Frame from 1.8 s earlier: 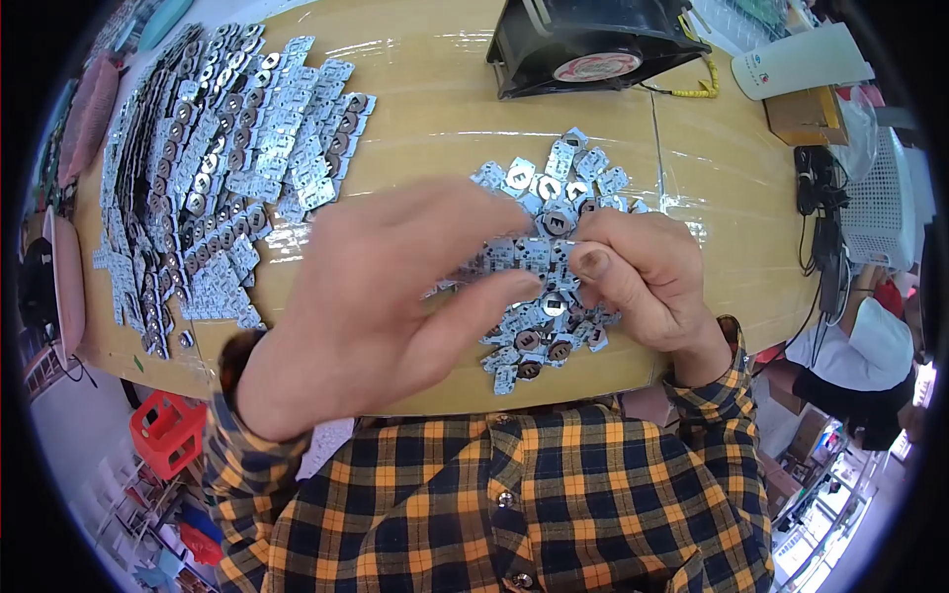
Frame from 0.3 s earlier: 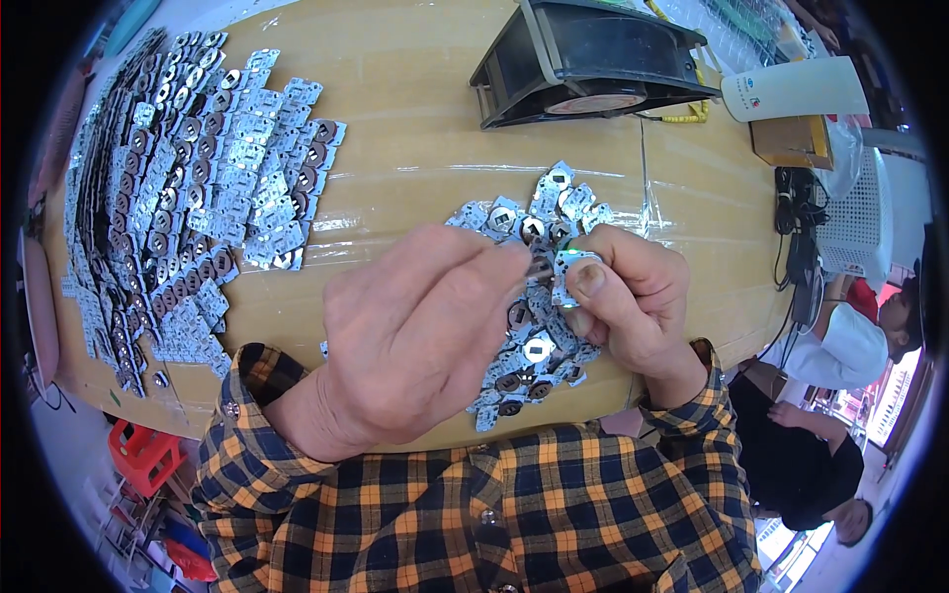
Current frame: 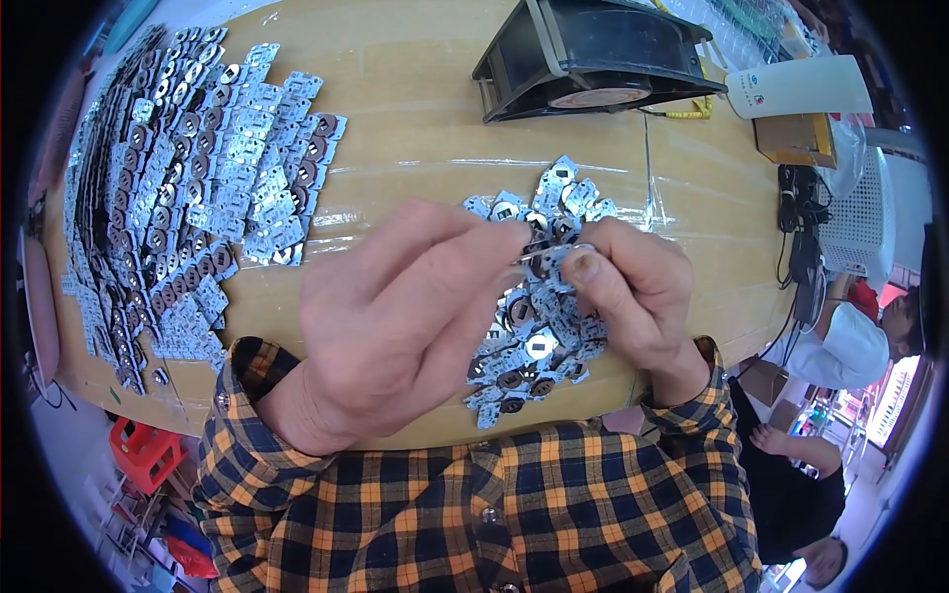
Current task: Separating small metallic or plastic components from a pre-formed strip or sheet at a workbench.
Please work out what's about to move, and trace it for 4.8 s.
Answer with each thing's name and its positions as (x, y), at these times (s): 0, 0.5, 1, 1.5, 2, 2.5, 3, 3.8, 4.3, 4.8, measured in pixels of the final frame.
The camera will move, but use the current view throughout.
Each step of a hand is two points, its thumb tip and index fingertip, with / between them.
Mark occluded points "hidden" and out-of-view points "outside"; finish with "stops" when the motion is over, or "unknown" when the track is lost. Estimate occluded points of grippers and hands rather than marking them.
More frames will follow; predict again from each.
strip of small circuit boards: (531, 255) (496, 317) (497, 308) (542, 305) (543, 293) (538, 304) (516, 287) (510, 296) (545, 282) (552, 281)
left hand: (485, 270)/(510, 232) (508, 321)/(516, 306) (519, 319)/(517, 296) (526, 313)/(542, 283) (515, 305)/(536, 283) (508, 311)/(538, 290) (507, 296)/(535, 268) (537, 306)/(540, 272) (508, 289)/(533, 259) (513, 295)/(537, 273)
right hand: (579, 262)/(582, 283) (568, 308)/(568, 304) (559, 315)/(565, 303) (588, 260)/(577, 299) (581, 266)/(572, 307) (578, 255)/(582, 295) (564, 287)/(577, 290) (618, 236)/(606, 293) (582, 264)/(573, 287) (585, 250)/(582, 300)

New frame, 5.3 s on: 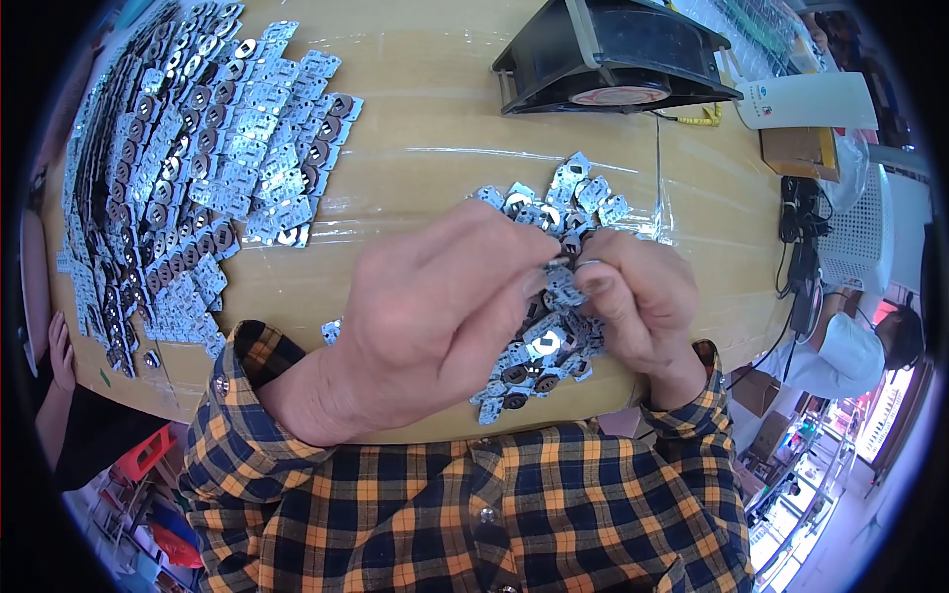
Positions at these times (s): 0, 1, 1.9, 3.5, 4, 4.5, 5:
strip of small circuit boards: (552, 279) (542, 297) (565, 273) (550, 272) stops
left hand: (517, 272)/(542, 247) (545, 320)/(548, 298) (513, 282)/(548, 250) (535, 287)/(552, 253) (518, 284)/(549, 258) (518, 292)/(552, 264) (533, 292)/(548, 264)
right hand: (570, 277)/(582, 280) (593, 294)/(585, 319) (596, 257)/(581, 294) (614, 239)/(599, 293) (587, 262)/(597, 303) (590, 252)/(587, 294) (597, 286)/(592, 292)

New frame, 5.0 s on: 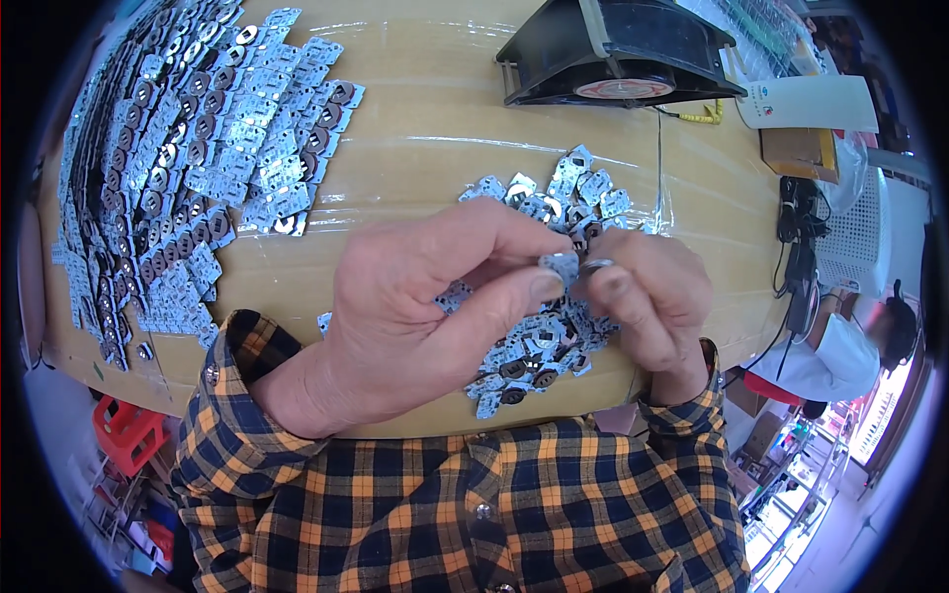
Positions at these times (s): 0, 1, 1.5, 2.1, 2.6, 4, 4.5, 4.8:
strip of small circuit boards: (556, 268) (581, 298) (583, 298) (583, 264) (578, 256) (575, 214) (567, 202) (566, 204)
left hand: (535, 283)/(550, 255) (567, 324)/(575, 295) (570, 318)/(569, 296) (547, 265)/(562, 233) (539, 254)/(555, 227) (552, 237)/(569, 193) (564, 207)/(557, 186) (561, 210)/(553, 188)
right hand: (598, 278)/(592, 285) (606, 271)/(585, 317) (606, 265)/(588, 319) (608, 227)/(598, 297) (604, 223)/(591, 292) (596, 192)/(582, 247) (597, 192)/(584, 237) (593, 201)/(588, 240)

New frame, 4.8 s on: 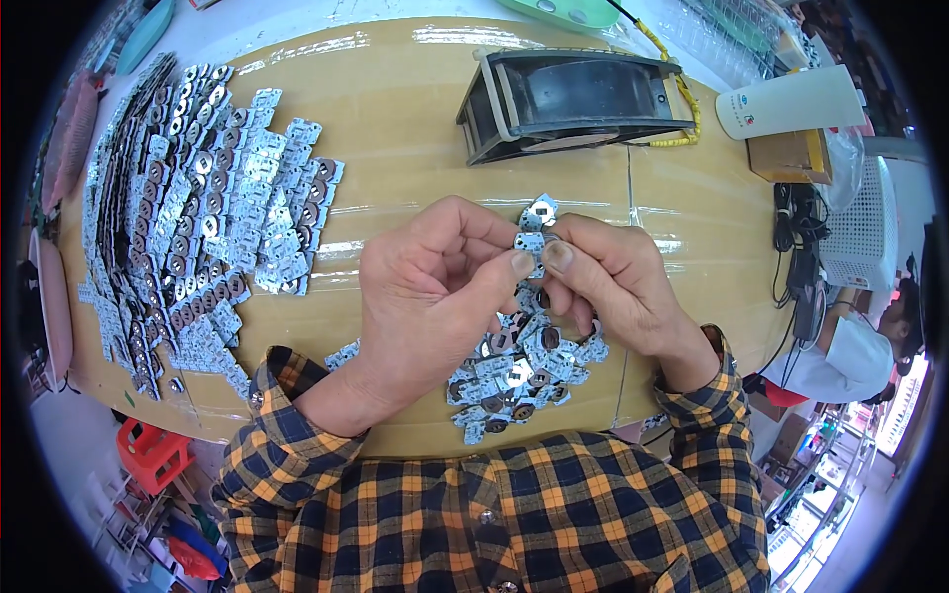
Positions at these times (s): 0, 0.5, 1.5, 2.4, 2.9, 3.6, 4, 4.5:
strip of small circuit boards: (529, 254) (541, 251) (551, 238) hidden hidden hidden hidden hidden
strip of small circuit boards: (342, 356) (342, 356) (415, 327) (434, 305) (463, 320) (516, 272) stops
left hand: (524, 260)/(516, 241) (535, 279)/(522, 259) (401, 355)/(402, 311) (420, 300)/(419, 271) (443, 325)/(435, 268) (494, 288)/(507, 258) (485, 289)/(501, 260) (484, 283)/(498, 264)
right hand: (556, 248)/(555, 283) (567, 235)/(560, 282) (577, 231)/(562, 275) (528, 344)/(530, 356) (552, 315)/(554, 328) (565, 251)/(566, 292) (556, 263)/(555, 300) (563, 249)/(565, 283)

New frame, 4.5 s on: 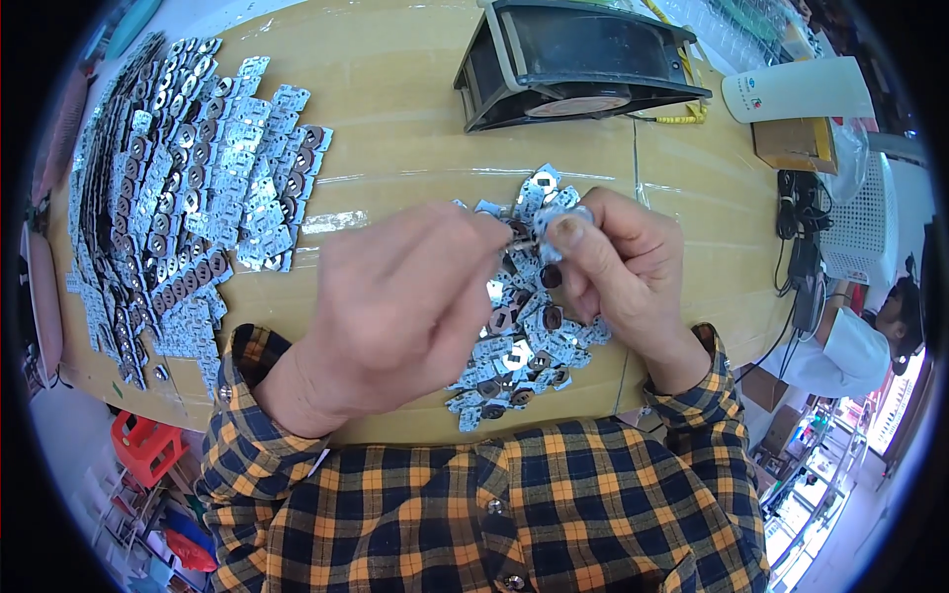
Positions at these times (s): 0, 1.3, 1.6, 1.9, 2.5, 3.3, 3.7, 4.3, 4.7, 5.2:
strip of small circuit boards: (519, 245) (529, 265) (529, 264) (521, 257) (481, 274) (486, 277) (490, 273) (522, 268) (506, 260) (513, 282)
left hand: (483, 257)/(499, 235) (505, 276)/(521, 248) (494, 271)/(515, 250) (487, 263)/(507, 239) (487, 273)/(517, 251) (508, 282)/(499, 259) (508, 282)/(508, 251) (491, 273)/(513, 250) (483, 268)/(500, 238) (514, 292)/(527, 256)
right hand: (569, 222)/(569, 260) (577, 225)/(579, 278) (570, 245)/(569, 287) (568, 240)/(565, 286) (598, 242)/(594, 264) (541, 294)/(558, 290) (588, 219)/(586, 276) (572, 243)/(580, 292) (546, 266)/(557, 266) (541, 288)/(557, 274)

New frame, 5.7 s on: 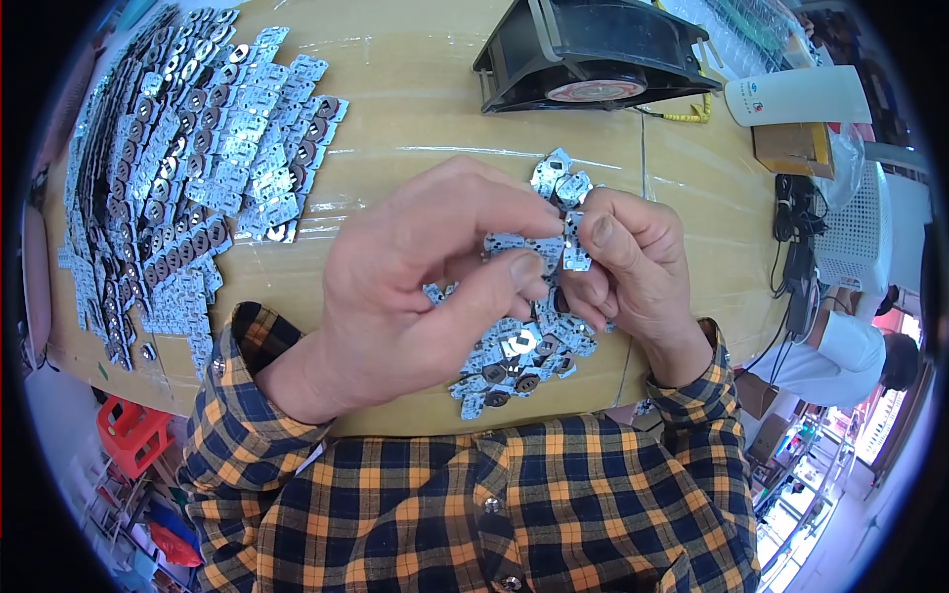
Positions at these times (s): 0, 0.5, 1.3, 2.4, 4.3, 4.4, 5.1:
strip of small circuit boards: (523, 249) (539, 250) (544, 258) (549, 257) (555, 217) (555, 217) (549, 239)
left hand: (531, 258)/(541, 219) (518, 254)/(536, 220) (524, 259)/(542, 236) (518, 267)/(538, 238) (515, 220)/(536, 187) (516, 217)/(536, 186) (522, 248)/(517, 244)
right hand: (590, 212)/(575, 258) (586, 258)/(584, 280) (558, 267)/(585, 266) (576, 251)/(568, 288) (567, 208)/(558, 260) (567, 207)/(559, 260) (572, 230)/(568, 270)

